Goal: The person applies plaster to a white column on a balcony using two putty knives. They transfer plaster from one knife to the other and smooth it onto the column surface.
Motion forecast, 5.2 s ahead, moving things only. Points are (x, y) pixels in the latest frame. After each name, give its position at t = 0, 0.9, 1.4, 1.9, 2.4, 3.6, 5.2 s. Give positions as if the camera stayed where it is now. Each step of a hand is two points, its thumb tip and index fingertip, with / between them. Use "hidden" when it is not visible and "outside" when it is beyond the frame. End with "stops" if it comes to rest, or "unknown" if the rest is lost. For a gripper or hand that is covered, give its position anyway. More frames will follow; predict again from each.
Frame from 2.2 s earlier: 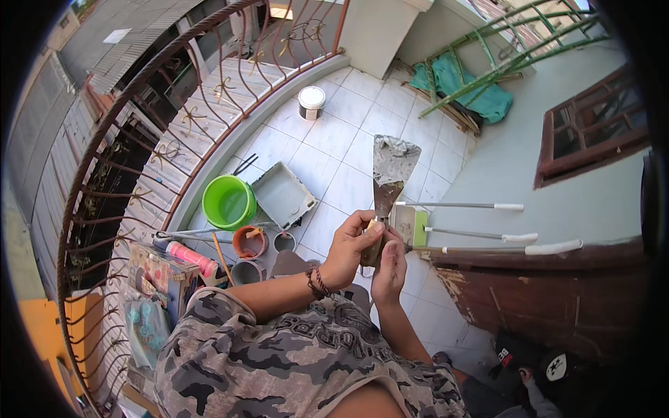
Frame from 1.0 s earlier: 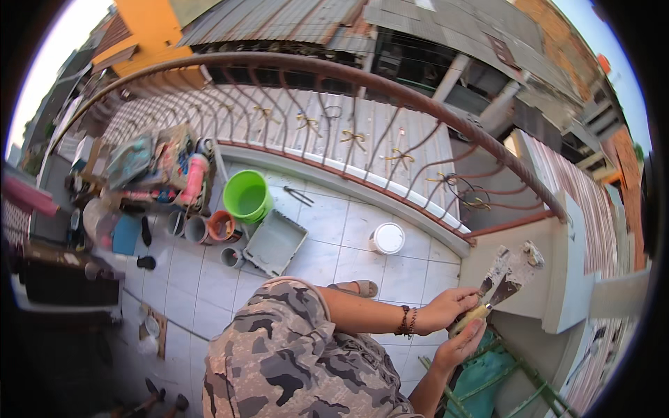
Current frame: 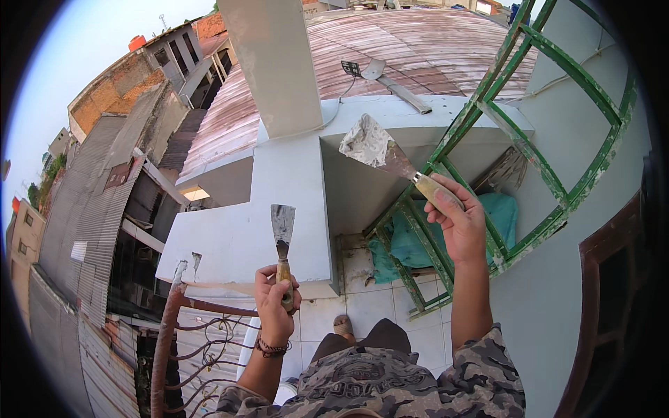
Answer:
wide putty knife: (399, 166) outside outside (296, 9) (318, 6) (328, 6) (355, 78)
narrow putty knife: (282, 252) (271, 57) (276, 35) (228, 59) (251, 38) (290, 14) (294, 103)
left hand: (285, 281)/(280, 268) (261, 72)/(255, 70) (266, 48)/(261, 47) (216, 76)/(212, 73) (242, 54)/(236, 52) (285, 22)/(278, 22) (295, 124)/(293, 119)
right hand: (439, 192)/(433, 177) outside outside (280, 15)/(293, 4) (322, 7)/(330, 4) (340, 9)/(345, 6) (383, 91)/(364, 87)

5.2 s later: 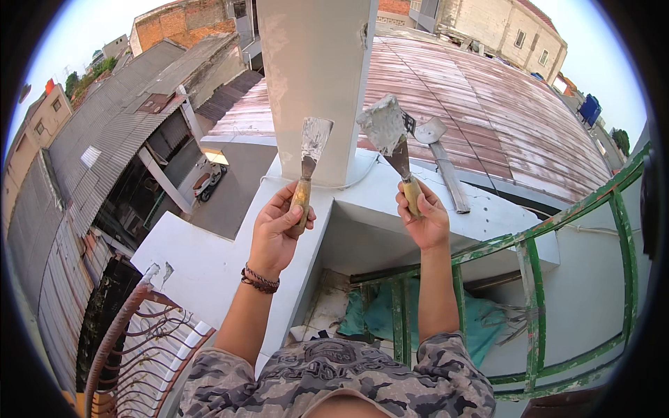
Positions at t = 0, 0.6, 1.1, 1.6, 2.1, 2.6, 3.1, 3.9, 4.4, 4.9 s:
wide putty knife: (399, 159) (374, 192) (329, 233) (311, 238) (337, 241) (322, 242) (323, 240) (323, 244) (318, 247) (318, 243)
narrow putty knife: (307, 169) (284, 239) (249, 258) (248, 269) (228, 268) (220, 267) (217, 271) (229, 266) (230, 263) (229, 260)
left hand: (297, 203)/(300, 188) (272, 265)/(277, 251) (232, 271)/(260, 283) (228, 278)/(256, 296) (221, 285)/(222, 279) (214, 285)/(208, 275) (212, 289)/(202, 279) (223, 284)/(217, 276) (224, 280)/(216, 273) (223, 277)/(216, 270)
right hand: (425, 195)/(406, 174) (384, 231)/(371, 204) (353, 250)/(325, 254) (337, 261)/(307, 265) (345, 266)/(336, 246) (332, 265)/(328, 248) (337, 256)/(338, 238) (339, 268)/(329, 255) (332, 275)/(327, 259) (332, 271)/(327, 256)

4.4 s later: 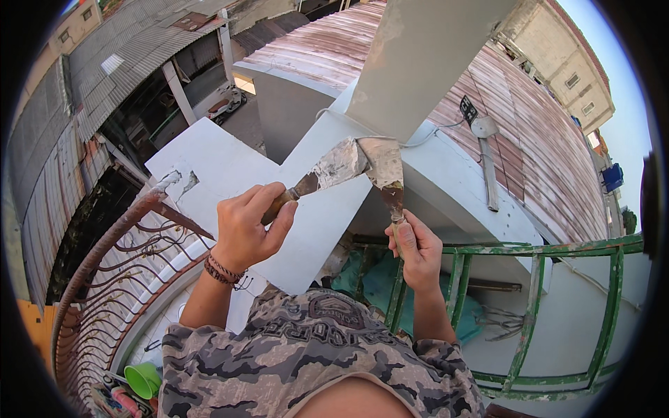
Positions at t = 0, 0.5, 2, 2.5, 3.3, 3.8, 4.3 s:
wide putty knife: (392, 195) (396, 191) (522, 58) (520, 57) (484, 32) (515, 64) (505, 65)
narrow putty knife: (304, 186) (301, 182) (307, 187) (306, 191) (298, 198) (300, 193) (299, 189)
left hand: (290, 205)/(283, 194) (288, 201)/(281, 190) (304, 197)/(308, 200) (303, 201)/(305, 202) (296, 207)/(298, 208) (298, 203)/(300, 203) (297, 197)/(300, 199)
right hand: (401, 226)/(395, 210) (405, 222)/(399, 206) (539, 84)/(538, 70) (530, 78)/(535, 67) (488, 37)/(491, 28) (516, 77)/(523, 71) (510, 81)/(509, 77)

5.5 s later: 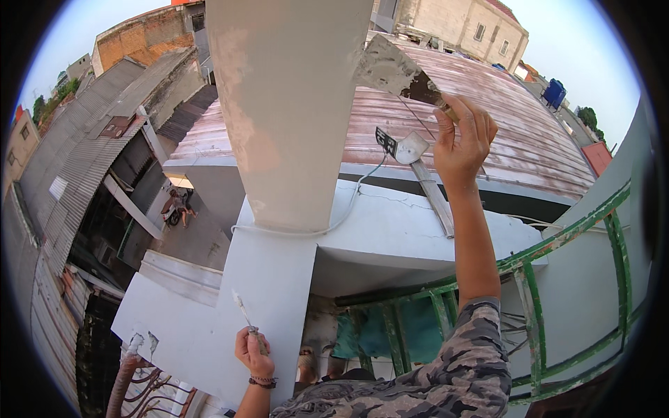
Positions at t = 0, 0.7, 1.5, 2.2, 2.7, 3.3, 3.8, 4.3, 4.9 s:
wide putty knife: (421, 88) (442, 89) (382, 134) (385, 141) (388, 139) (379, 134) (378, 139) (423, 95) (431, 73)
right hand: (439, 109)/(444, 98) (459, 112)/(464, 99) (383, 162)/(393, 151) (389, 172)/(387, 161) (393, 168)/(395, 157) (365, 160)/(386, 152) (365, 166)/(385, 159) (430, 122)/(444, 108) (440, 98)/(452, 84)

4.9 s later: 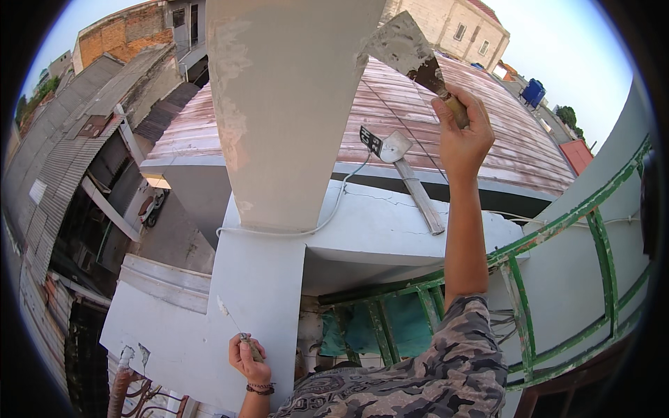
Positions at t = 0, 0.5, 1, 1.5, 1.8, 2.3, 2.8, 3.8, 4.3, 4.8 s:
wide putty knife: (429, 75) (423, 84) (426, 75) (397, 60) (384, 54) (371, 44) (365, 57) (383, 91) (395, 78) (397, 93)
right hand: (436, 100)/(448, 87) (445, 113)/(449, 98) (445, 102)/(450, 85) (406, 73)/(414, 60) (386, 60)/(394, 50) (369, 48)/(371, 40) (375, 59)/(375, 50) (395, 117)/(390, 104) (410, 99)/(403, 89) (413, 117)/(407, 107)

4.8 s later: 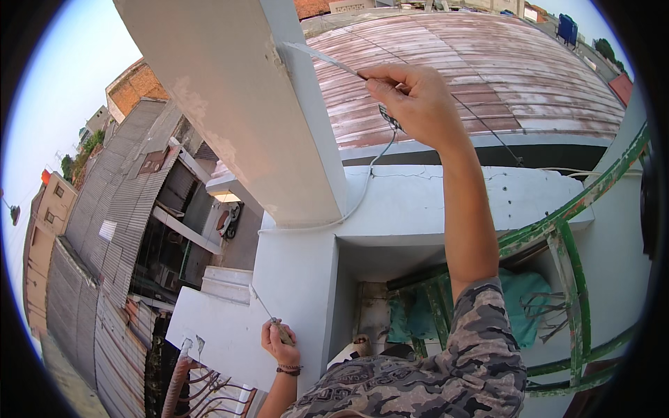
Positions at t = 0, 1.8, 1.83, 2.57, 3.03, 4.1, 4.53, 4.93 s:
wide putty knife: (346, 69) (328, 76) (327, 73) (314, 100) (321, 123) (309, 22) (289, 1) outside
right hand: (371, 86)/(366, 78) (340, 111)/(350, 84) (336, 109)/(347, 83) (305, 135)/(325, 112) (311, 152)/(330, 133) outside outside outside

